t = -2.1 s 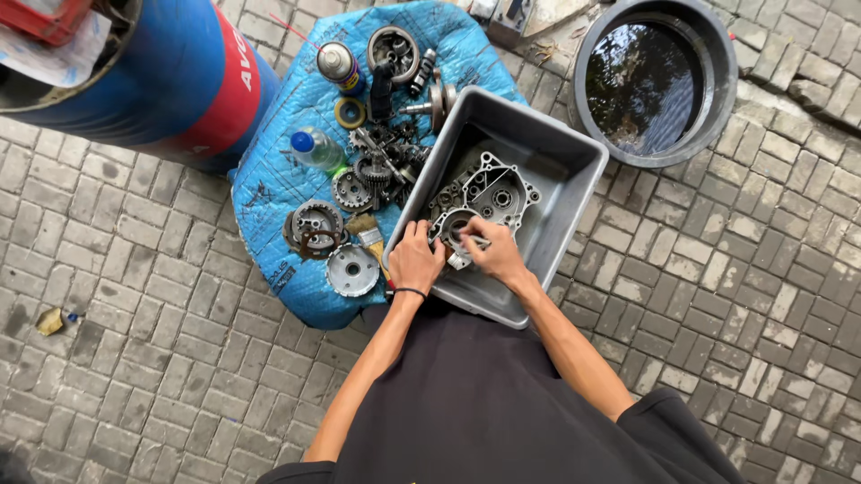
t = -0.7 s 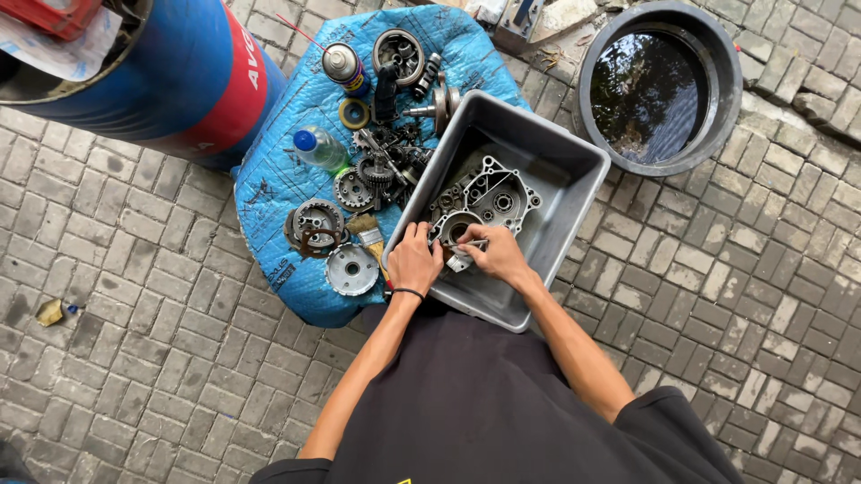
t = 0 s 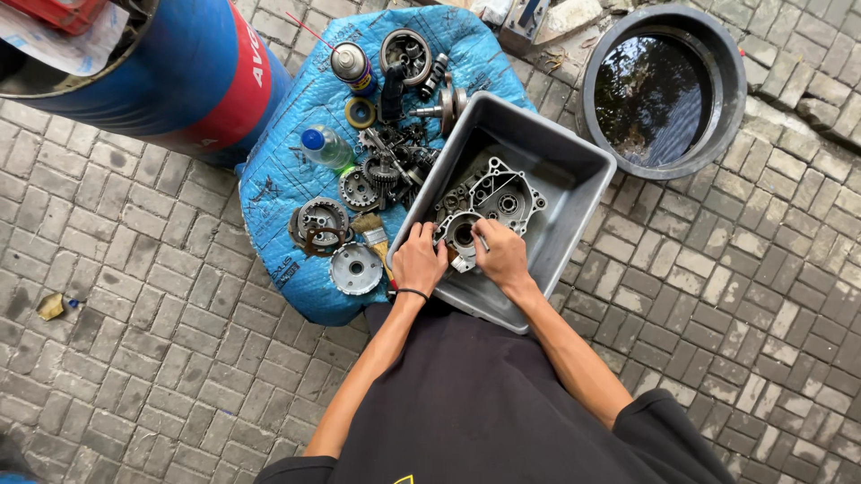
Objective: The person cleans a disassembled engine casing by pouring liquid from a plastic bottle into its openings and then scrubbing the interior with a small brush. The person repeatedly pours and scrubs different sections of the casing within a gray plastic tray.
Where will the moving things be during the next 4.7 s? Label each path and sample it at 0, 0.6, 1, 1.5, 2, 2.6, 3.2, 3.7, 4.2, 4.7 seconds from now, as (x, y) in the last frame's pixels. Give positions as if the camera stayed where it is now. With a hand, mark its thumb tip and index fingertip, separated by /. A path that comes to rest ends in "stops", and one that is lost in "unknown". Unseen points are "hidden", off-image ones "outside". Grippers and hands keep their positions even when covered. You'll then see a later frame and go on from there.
left hand: (443, 245)/(436, 232) (443, 244)/(436, 231) (443, 244)/(437, 231) (442, 245)/(436, 231) (442, 243)/(435, 231) (440, 244)/(435, 230) (434, 246)/(434, 230) (425, 245)/(432, 223) stops
right hand: (473, 233)/(475, 234) (488, 238)/(491, 234) (470, 253)/(470, 247) (475, 232)/(474, 231) (458, 243)/(455, 239) (463, 249)/(463, 250) (471, 248)/(471, 243) (459, 230)/(460, 228) (447, 238)/(448, 237) (458, 222)/(458, 224)

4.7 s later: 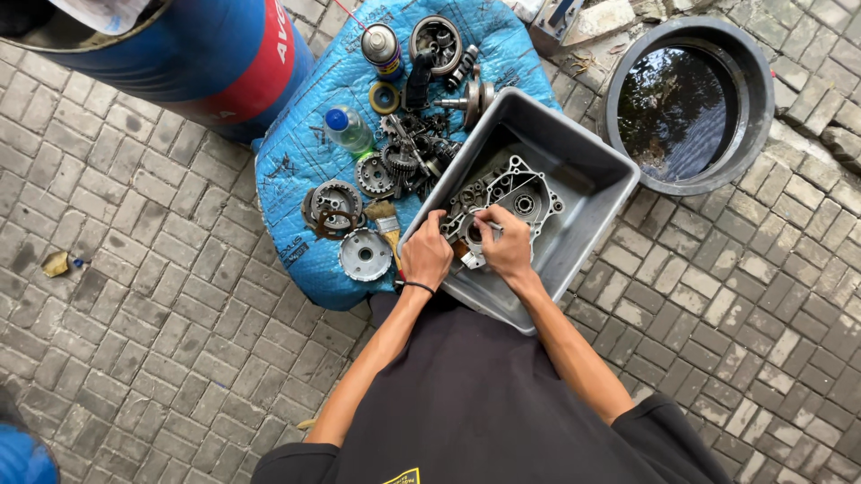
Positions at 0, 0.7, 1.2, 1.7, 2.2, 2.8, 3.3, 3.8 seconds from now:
small thin metal brush tool: (490, 225) (474, 231) (509, 219) (525, 220) (532, 182) (528, 194) (562, 188) (534, 190)
left hand: (435, 237)/(445, 212) (433, 236)/(443, 210) (435, 236)/(446, 214) (434, 236)/(446, 215) (435, 236)/(447, 219) (437, 237)/(448, 219) (461, 240)/(450, 224) (454, 238)/(450, 224)
right hand: (475, 218)/(475, 220) (455, 233)/(458, 232) (496, 214)/(498, 215) (506, 214)/(507, 212) (517, 184)/(517, 179) (514, 189)/(509, 188) (545, 178)/(539, 174) (523, 181)/(518, 179)

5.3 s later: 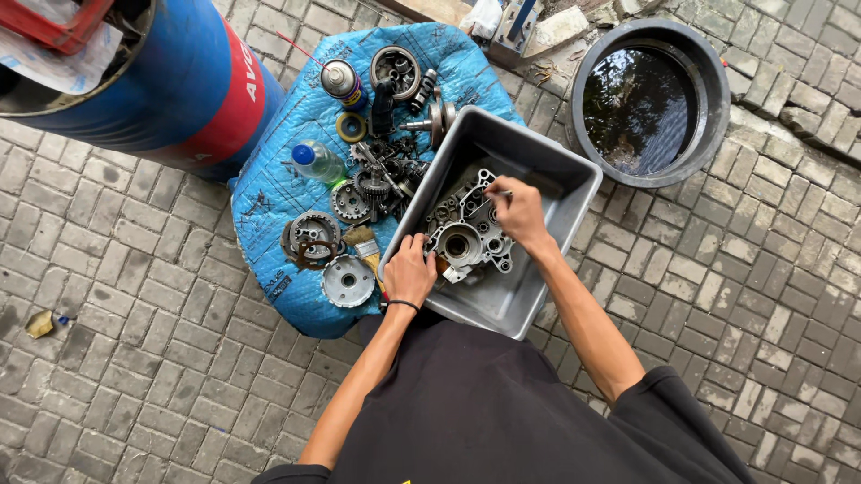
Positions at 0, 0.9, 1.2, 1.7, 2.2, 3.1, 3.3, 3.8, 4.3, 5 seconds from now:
small thin metal brush tool: (500, 194) (514, 192) (503, 192) (496, 202) (481, 218) (485, 217) (488, 215) (499, 194) (499, 187) (484, 209)
right hand: (486, 192)/(485, 192) (502, 190)/(497, 190) (491, 188)/(487, 189) (489, 200)/(476, 200) (474, 215)/(467, 218) (477, 220)/(470, 219) (484, 212)/(475, 212) (484, 194)/(482, 193) (485, 191)/(481, 192) (474, 209)/(470, 209)

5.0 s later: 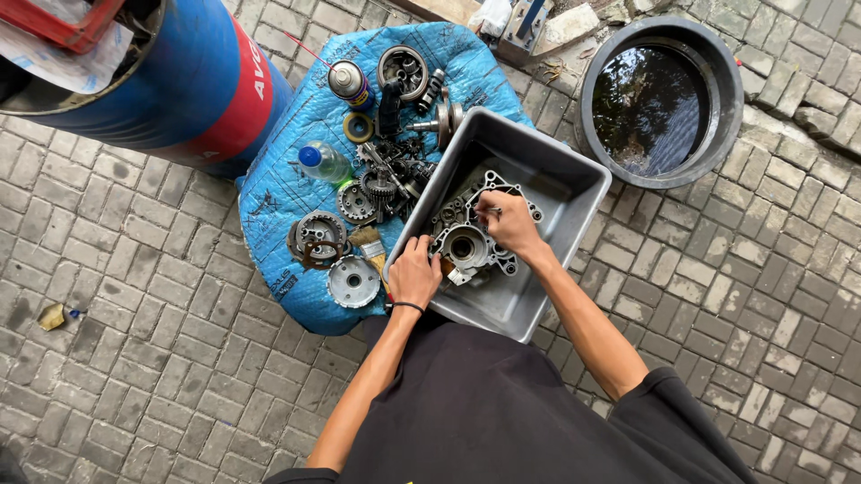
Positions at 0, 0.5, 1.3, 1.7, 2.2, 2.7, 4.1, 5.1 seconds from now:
small thin metal brush tool: (491, 212) (500, 204) (493, 204) (503, 195) (464, 213) (469, 204) (477, 197) (547, 255)
left hand: (437, 258)/(432, 244) (438, 257)/(433, 243) (438, 257)/(432, 243) (437, 256)/(433, 243) (438, 255)/(432, 244) (438, 256)/(431, 244) (437, 258)/(431, 245) (352, 157)/(298, 150)
right hand: (481, 211)/(477, 212) (486, 199)/(483, 203) (481, 209)/(482, 210) (491, 194)/(487, 197) (454, 218)/(453, 214) (467, 195)/(463, 200) (468, 198)/(464, 197) (529, 245)/(527, 254)

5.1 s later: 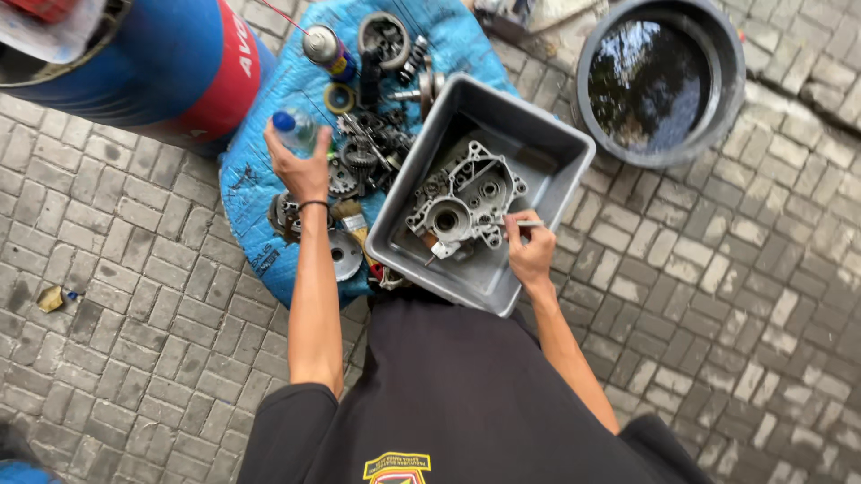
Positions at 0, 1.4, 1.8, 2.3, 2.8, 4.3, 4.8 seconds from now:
small thin metal brush tool: (526, 223) (464, 233) (465, 240) (467, 249) stops
clear plastic bottle with blue cap: (299, 134) (393, 218) (425, 224) (534, 229) (536, 238) (522, 205) (512, 208)
left hand: (328, 125)/(271, 118) (419, 217)/(374, 198) (448, 230)/(416, 211) (450, 205)/(434, 187) (435, 214)/(423, 197) stops
right hand: (509, 214)/(507, 224) (459, 238)/(470, 235) (446, 261)/(464, 192) (537, 266)/(549, 237) (539, 260)/(563, 243) (522, 226)/(548, 209) (522, 226)/(541, 207)

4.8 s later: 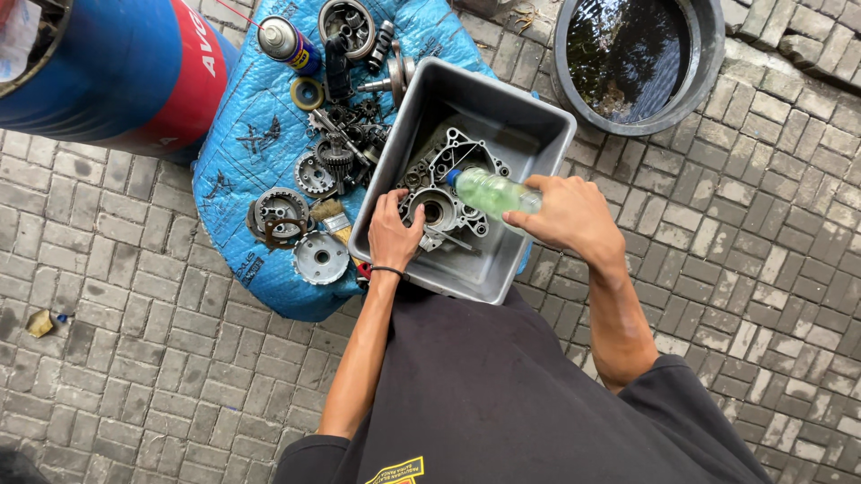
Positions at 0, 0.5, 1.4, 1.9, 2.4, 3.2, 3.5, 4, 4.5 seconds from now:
clear plastic bottle with blue cap: (496, 195) (490, 227) (486, 237) (470, 204) (464, 204) (452, 181) (479, 171) (519, 160) (546, 168)
left hand: (421, 208)/(407, 193) (398, 210)/(401, 192) (372, 220)/(382, 203) (375, 220)/(384, 203) (374, 219)/(380, 202) (417, 226)/(398, 216) (432, 227)/(395, 211) (419, 208)/(396, 206) (437, 206)/(436, 197)
right hand: (507, 214)/(526, 191) (500, 242)/(518, 219) (487, 260)/(505, 230) (479, 223)/(494, 198) (472, 219)/(489, 193) (459, 197)/(482, 176) (480, 188)/(509, 166) (547, 198)/(530, 165) (572, 215)/(536, 183)

